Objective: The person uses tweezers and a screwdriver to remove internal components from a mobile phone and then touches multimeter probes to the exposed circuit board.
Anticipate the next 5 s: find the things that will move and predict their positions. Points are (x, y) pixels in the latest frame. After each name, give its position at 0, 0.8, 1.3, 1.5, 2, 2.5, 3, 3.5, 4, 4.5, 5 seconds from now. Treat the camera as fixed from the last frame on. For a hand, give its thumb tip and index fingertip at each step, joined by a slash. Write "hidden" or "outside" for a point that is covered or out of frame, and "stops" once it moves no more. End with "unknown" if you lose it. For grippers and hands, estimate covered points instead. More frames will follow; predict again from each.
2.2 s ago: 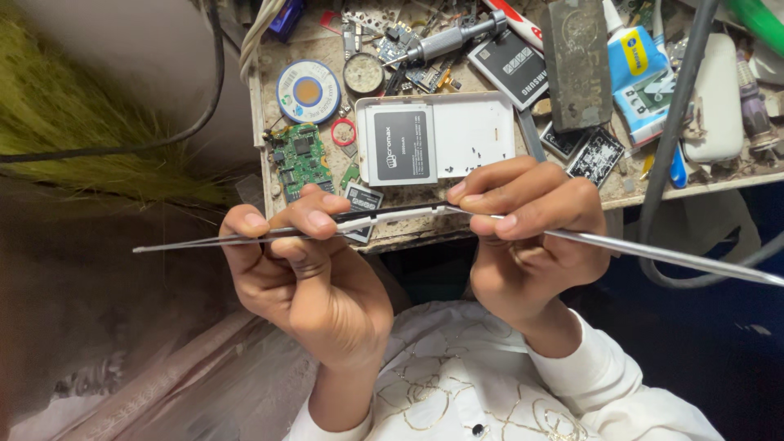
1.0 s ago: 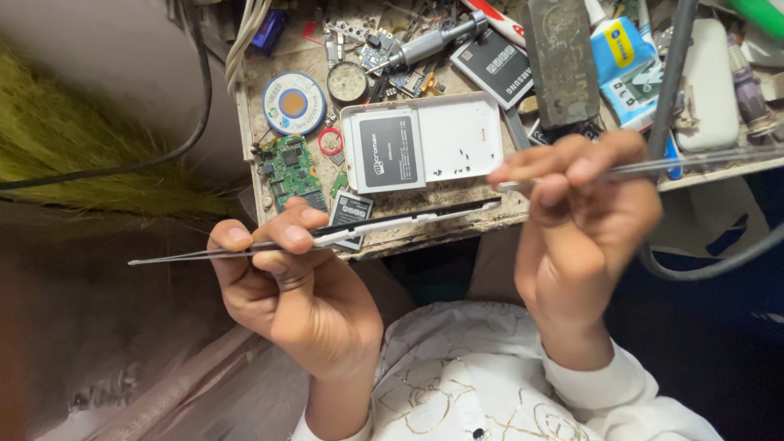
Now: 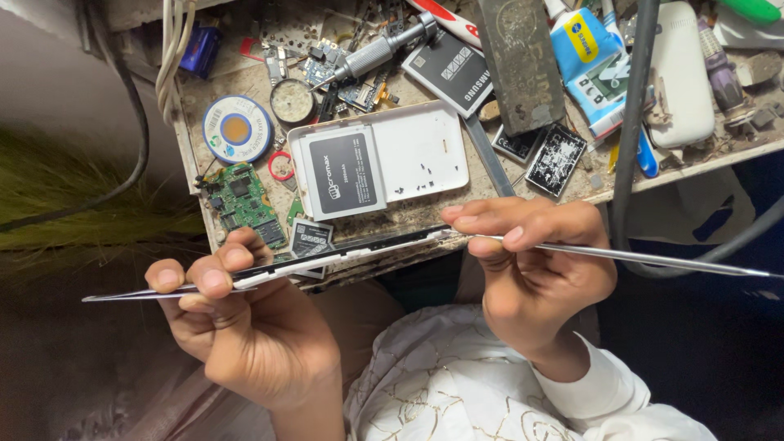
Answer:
white phone without back cover: (341, 255) (343, 257) (344, 254) (345, 257) (347, 248) (336, 237) (339, 235) (351, 265) (339, 294) (347, 291) (360, 300)
metal tweezers: (172, 293) (170, 291) (168, 293) (164, 295) (175, 300) (175, 288) (192, 283) (158, 315) (165, 364) (173, 365) (151, 406)
flat metal pry tool: (619, 255) (601, 257) (607, 256) (605, 192) (630, 212) (499, 124) (467, 149) (610, 193) (590, 274) (600, 293) (495, 333)
left hand: (220, 281)/(188, 280) (222, 284)/(188, 275) (223, 286)/(190, 280) (219, 286)/(187, 284) (205, 284)/(198, 281) (188, 267)/(185, 255) (185, 268)/(213, 229) (203, 294)/(191, 287) (254, 340)/(237, 323) (261, 345)/(243, 322) (273, 372)/(244, 341)
right hand: (479, 226)/(517, 234) (488, 225)/(523, 232) (493, 232)/(499, 229) (486, 218)/(492, 219) (478, 208)/(479, 212) (450, 146)/(460, 140) (434, 150)/(448, 148) (448, 196)/(484, 199) (403, 275)/(441, 271) (411, 274)/(441, 272) (412, 280)/(392, 233)

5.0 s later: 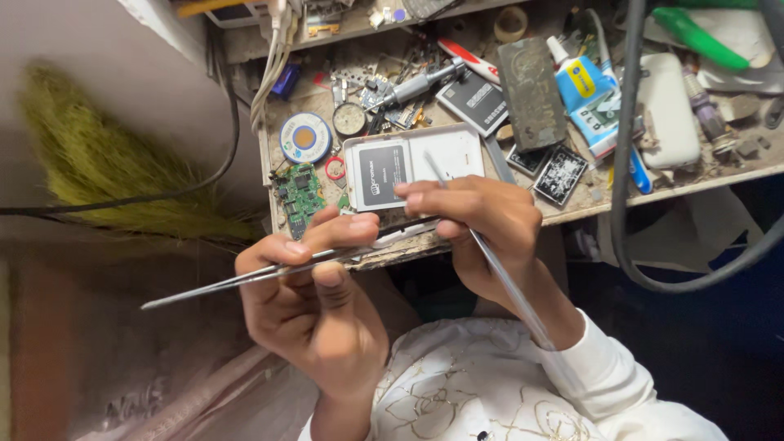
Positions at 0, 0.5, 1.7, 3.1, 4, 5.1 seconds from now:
white phone without back cover: (392, 233) (377, 260) (555, 323) (384, 291) (326, 248) (322, 241)
metal tweezers: (243, 279) (92, 248) hidden hidden hidden hidden
flat metal pry tool: (490, 255) (473, 324) (646, 386) (549, 152) stops
left hand: (327, 267)/(304, 257) (166, 255)/(170, 234) (554, 341)/(559, 314) (424, 360)/(394, 288) (357, 299)/(289, 246) (261, 299)/(262, 296)
right hand: (432, 220)/(419, 192) (393, 264)/(401, 232) (606, 310)/(612, 310) (444, 302)/(445, 262) (438, 214)/(430, 207) (432, 212)/(431, 212)

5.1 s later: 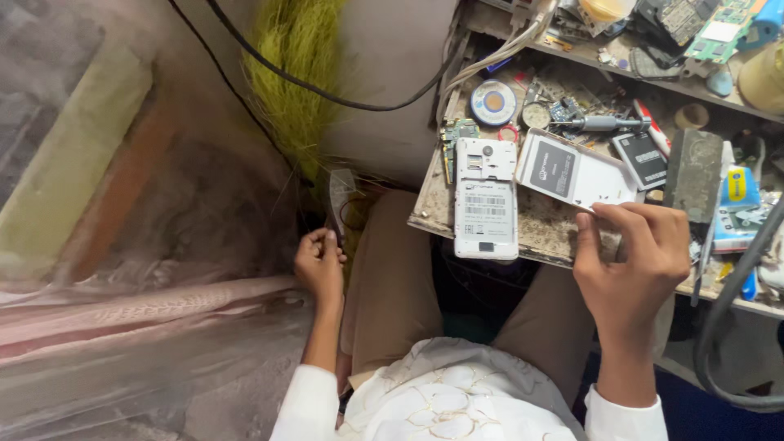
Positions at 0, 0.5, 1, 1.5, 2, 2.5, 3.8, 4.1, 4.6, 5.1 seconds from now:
blue digital multimeter: hidden hidden hidden hidden hidden (345, 215) (266, 144) (181, 80) (240, 133) (223, 184)
left hand: (332, 231)/(330, 231) (369, 237)/(358, 211) (373, 233)/(372, 218) (389, 227)/(382, 214) (376, 199)/(362, 192) (335, 198)/(312, 190) (232, 209)/(253, 146) (147, 221)/(193, 144) (206, 247)/(227, 187) (96, 301)/(124, 260)
right hand: (592, 219)/(599, 216) (588, 210)/(595, 211) (585, 208)/(593, 212) (589, 212)/(601, 209) (593, 209)/(605, 207) (592, 236)/(625, 239) (391, 335)/(391, 329) (443, 386)/(435, 366) (377, 356)/(373, 339) (370, 254)/(370, 242)

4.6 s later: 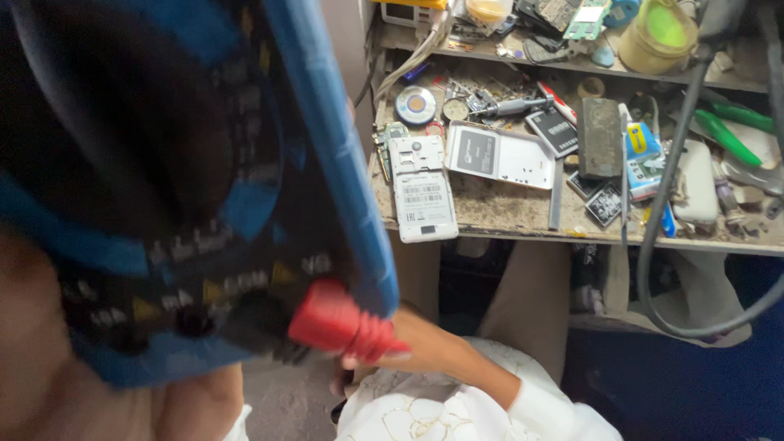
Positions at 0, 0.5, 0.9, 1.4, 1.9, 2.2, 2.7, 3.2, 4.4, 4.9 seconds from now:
blue digital multimeter: (184, 159) (181, 212) (180, 242) (178, 271) (332, 277) (316, 287) (292, 284) (306, 288) (317, 281) (332, 251)
red multimeter probe: hidden hidden hidden (434, 331) (446, 306) (364, 285) (343, 282) (341, 280) hidden (514, 305)
black multimeter probe: hidden hidden hidden hidden (437, 331) (353, 311) (340, 310) hidden hidden (504, 305)
left hand: (165, 251)/(181, 209) (73, 333)/(97, 299) (83, 366)/(103, 338) (186, 327)/(200, 315) (312, 303)/(326, 280) (292, 312)/(319, 296) (277, 309)/(291, 284) (283, 308)/(305, 290) (288, 293)/(305, 295) (320, 239)/(315, 240)
right hand: (356, 361)/(352, 349) (341, 276)/(339, 264) (347, 233)/(348, 245) (439, 339)/(439, 316) (433, 345)/(430, 321) (333, 315)/(338, 290) (319, 313)/(320, 291) (332, 310)/(321, 296) (363, 302)/(338, 284) (504, 316)/(499, 291)

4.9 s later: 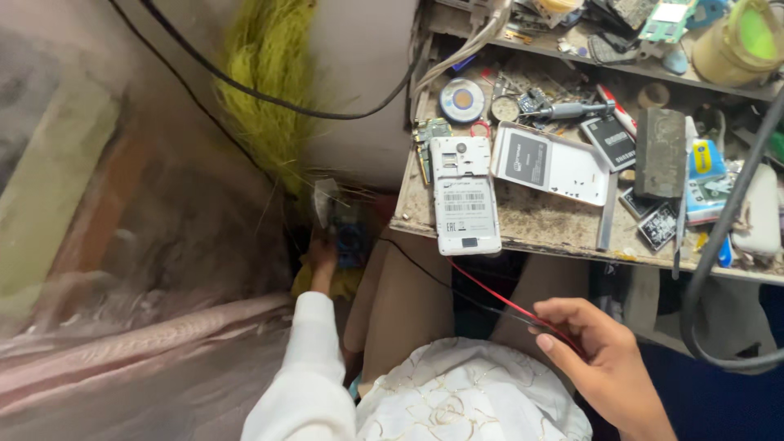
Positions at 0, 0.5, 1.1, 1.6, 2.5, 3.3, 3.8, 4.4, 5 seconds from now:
blue digital multimeter: (345, 235) (347, 236) (353, 228) (358, 242) (329, 314) outside outside outside outside
red multimeter probe: (551, 328) (475, 334) (519, 318) (522, 320) (566, 350) outside outside outside outside
black multimeter probe: (539, 327) (482, 343) (516, 324) (532, 340) (569, 397) outside outside outside outside
left hand: (334, 221)/(327, 220) (450, 330)/(442, 304) (368, 245)/(345, 237) (365, 241)/(339, 230) (341, 297)/(323, 258) outside outside outside outside
right hand: (539, 339)/(535, 311) (471, 345)/(463, 334) (538, 348)/(530, 341) (520, 352)/(499, 315) (560, 348)/(543, 339) outside/(760, 427) outside outside outside

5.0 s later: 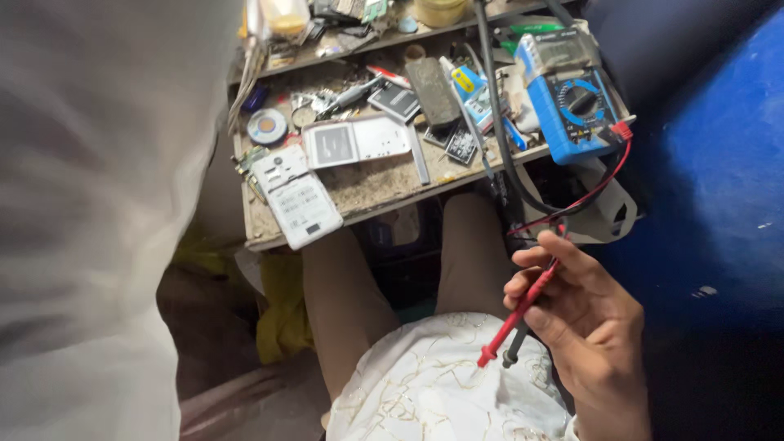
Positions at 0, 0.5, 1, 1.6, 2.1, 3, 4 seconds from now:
red multimeter probe: (517, 314) (466, 279) (415, 262) (336, 259) (278, 292) (245, 238) (251, 228)
black multimeter probe: (524, 328) (481, 271) (437, 274) (460, 271) (458, 251) (349, 210) (327, 206)
left hand: (447, 173)/(445, 151) (474, 295)/(473, 305) (401, 283)/(413, 267) (333, 274)/(327, 246) (263, 281)/(251, 274) (265, 230)/(256, 211) (266, 204)/(263, 204)
right hand: (531, 311)/(548, 240) (476, 285)/(492, 241) (427, 299)/(425, 278) (453, 273)/(455, 263) (479, 245)/(487, 226) (344, 219)/(349, 204) (317, 207)/(322, 200)

